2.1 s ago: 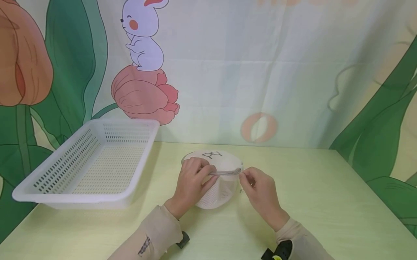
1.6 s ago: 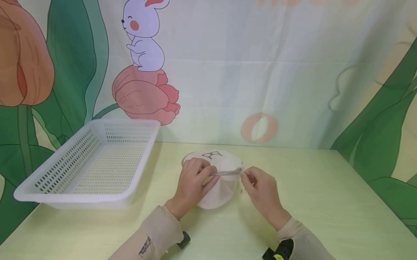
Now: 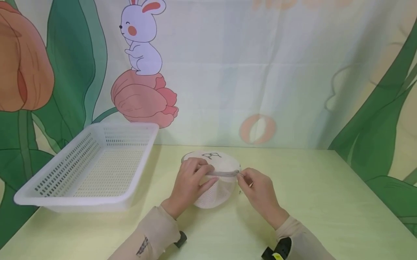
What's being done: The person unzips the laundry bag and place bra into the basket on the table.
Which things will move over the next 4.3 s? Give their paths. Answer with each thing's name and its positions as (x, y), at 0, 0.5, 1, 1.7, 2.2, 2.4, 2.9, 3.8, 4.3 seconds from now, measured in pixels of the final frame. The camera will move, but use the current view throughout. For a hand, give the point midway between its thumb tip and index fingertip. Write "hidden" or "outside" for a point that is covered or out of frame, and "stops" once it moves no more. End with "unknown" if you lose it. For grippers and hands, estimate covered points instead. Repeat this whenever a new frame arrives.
left hand: (214, 171) (212, 168) (201, 162) (191, 160) (188, 161) (189, 162) (190, 162) (193, 162) (195, 164)
right hand: (236, 174) (238, 174) (238, 174) (240, 173) (240, 173) (240, 173) (241, 172) (247, 171) (246, 169)

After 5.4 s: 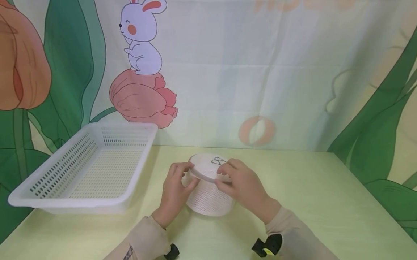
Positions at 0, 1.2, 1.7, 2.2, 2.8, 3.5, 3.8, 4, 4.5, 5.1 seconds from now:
right hand: (218, 174) (218, 176) (222, 174) (228, 167) (246, 157) (263, 159) (267, 162) (270, 164) (274, 167) (277, 171)

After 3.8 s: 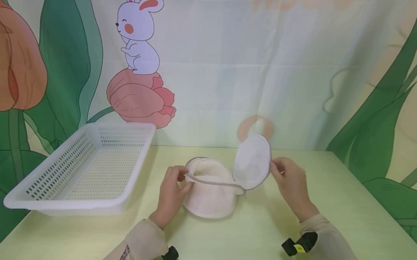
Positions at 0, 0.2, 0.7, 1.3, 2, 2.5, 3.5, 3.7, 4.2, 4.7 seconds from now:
right hand: (266, 161) (269, 163) (272, 166) (275, 170) (277, 175) (277, 178) (277, 180) (279, 178) (279, 174) (270, 172)

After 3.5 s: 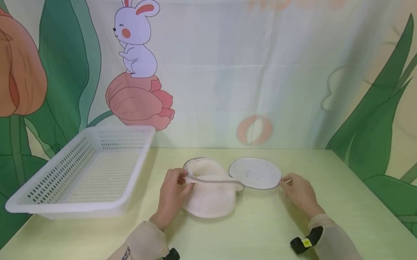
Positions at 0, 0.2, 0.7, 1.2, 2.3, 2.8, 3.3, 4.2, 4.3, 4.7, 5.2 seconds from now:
left hand: (192, 175) (191, 174) (192, 175) (192, 174) (192, 174) (192, 174) (192, 174) (192, 174) (192, 175) (196, 169) (206, 159)
right hand: (276, 178) (278, 177) (278, 173) (268, 170) (241, 179) (234, 181) (229, 184) stops

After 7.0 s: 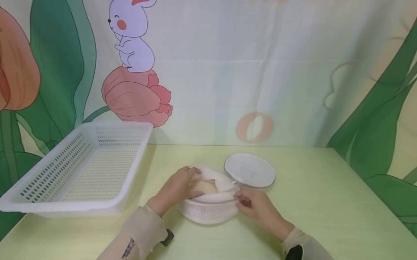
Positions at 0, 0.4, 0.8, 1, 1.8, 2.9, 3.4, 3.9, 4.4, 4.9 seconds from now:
left hand: (202, 179) (201, 182) (201, 183) (201, 183) (200, 186) (198, 188) (199, 186) (197, 189) (200, 184) (201, 180)

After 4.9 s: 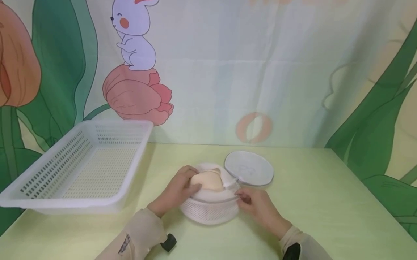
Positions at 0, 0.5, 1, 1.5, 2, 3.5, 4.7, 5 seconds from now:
beige bra: (207, 181) (205, 178) (204, 175) (204, 172) (204, 170) (196, 159) (187, 148) (169, 139)
left hand: (201, 179) (198, 174) (196, 171) (194, 169) (192, 167) (184, 149) (173, 137) (156, 132)

